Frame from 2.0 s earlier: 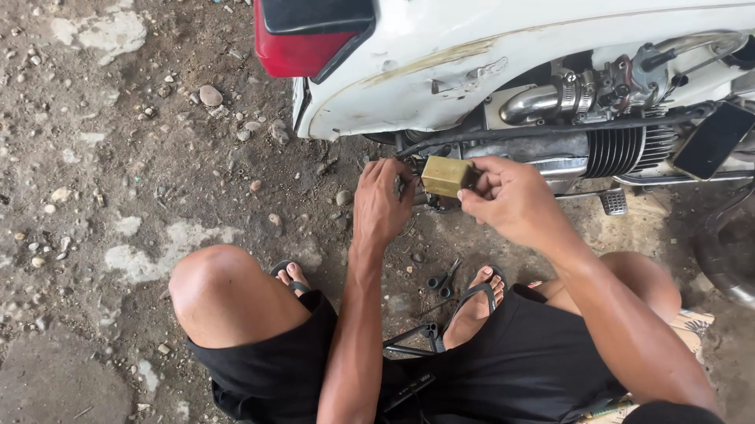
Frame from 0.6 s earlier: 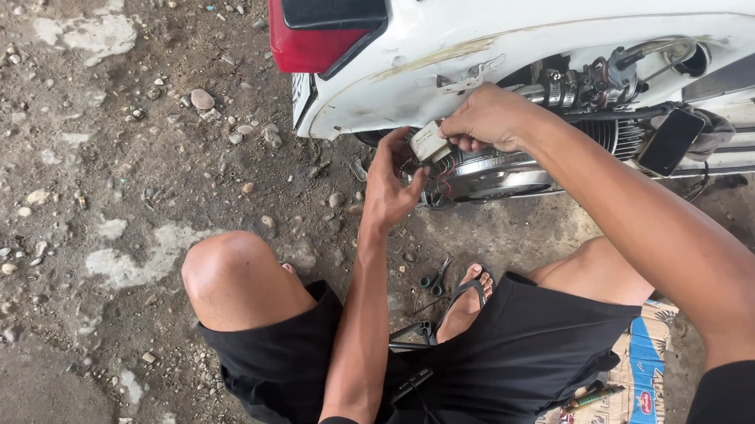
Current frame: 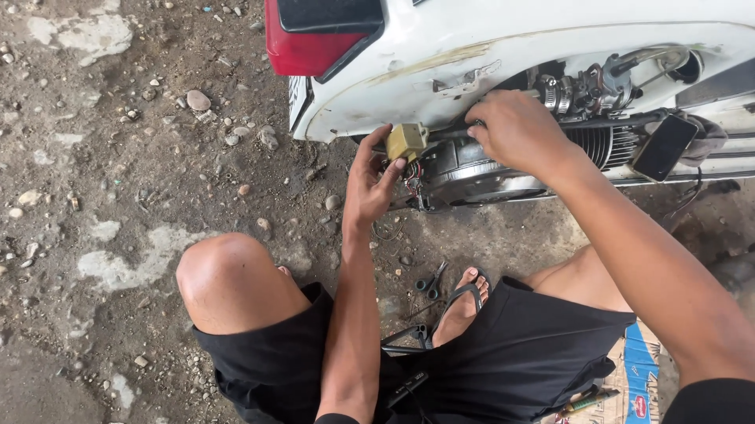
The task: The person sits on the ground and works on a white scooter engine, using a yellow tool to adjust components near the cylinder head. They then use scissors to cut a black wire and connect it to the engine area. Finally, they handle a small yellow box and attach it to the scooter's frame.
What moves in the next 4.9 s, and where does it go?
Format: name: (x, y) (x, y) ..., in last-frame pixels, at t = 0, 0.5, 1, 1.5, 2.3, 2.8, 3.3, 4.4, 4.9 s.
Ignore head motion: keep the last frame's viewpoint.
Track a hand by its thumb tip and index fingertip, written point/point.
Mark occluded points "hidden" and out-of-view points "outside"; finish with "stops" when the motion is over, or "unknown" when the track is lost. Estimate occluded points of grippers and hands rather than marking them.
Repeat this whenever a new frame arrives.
small yellow box: (406, 141) (406, 143) (427, 148) (428, 150) (426, 149) (425, 145) stops
small metal bolt: hidden hidden hidden hidden hidden hidden (484, 112) (454, 117) (442, 126)
left hand: (403, 162)/(389, 126) (405, 167)/(393, 133) (424, 168)/(414, 136) (423, 170)/(412, 143) (428, 170)/(401, 149) (426, 167)/(411, 137) (425, 166)/(413, 139) (415, 164)/(413, 133) (416, 162)/(414, 134)
right hand: (473, 129)/(469, 124) (470, 130)/(471, 124) (468, 129)/(467, 120) (469, 131)/(466, 119) (470, 133)/(469, 124) (475, 113)/(477, 105) (488, 114)/(485, 104) (463, 113)/(454, 108) (449, 123)/(440, 119)

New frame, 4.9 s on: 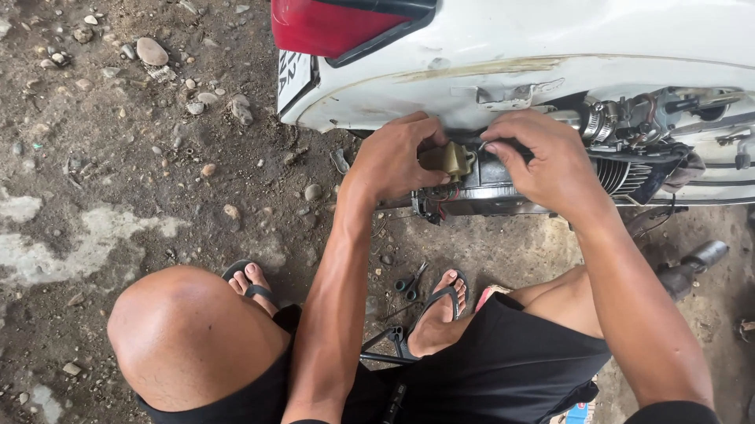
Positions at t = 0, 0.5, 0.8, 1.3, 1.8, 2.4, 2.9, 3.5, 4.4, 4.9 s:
left hand: (441, 179)/(442, 146) (443, 179)/(442, 149) (442, 180)/(441, 149) (440, 178)/(442, 148) (441, 179)/(442, 148) (446, 180)/(446, 146) (449, 183)/(445, 144) stops
right hand: (490, 143)/(483, 138) (475, 148)/(457, 154) (481, 153)/(459, 156) (493, 146)/(461, 155) (481, 151)/(469, 156) (476, 155)/(471, 154) (476, 154)/(484, 159) (475, 157)/(488, 151) (472, 160)/(486, 154) (477, 158)/(485, 157)

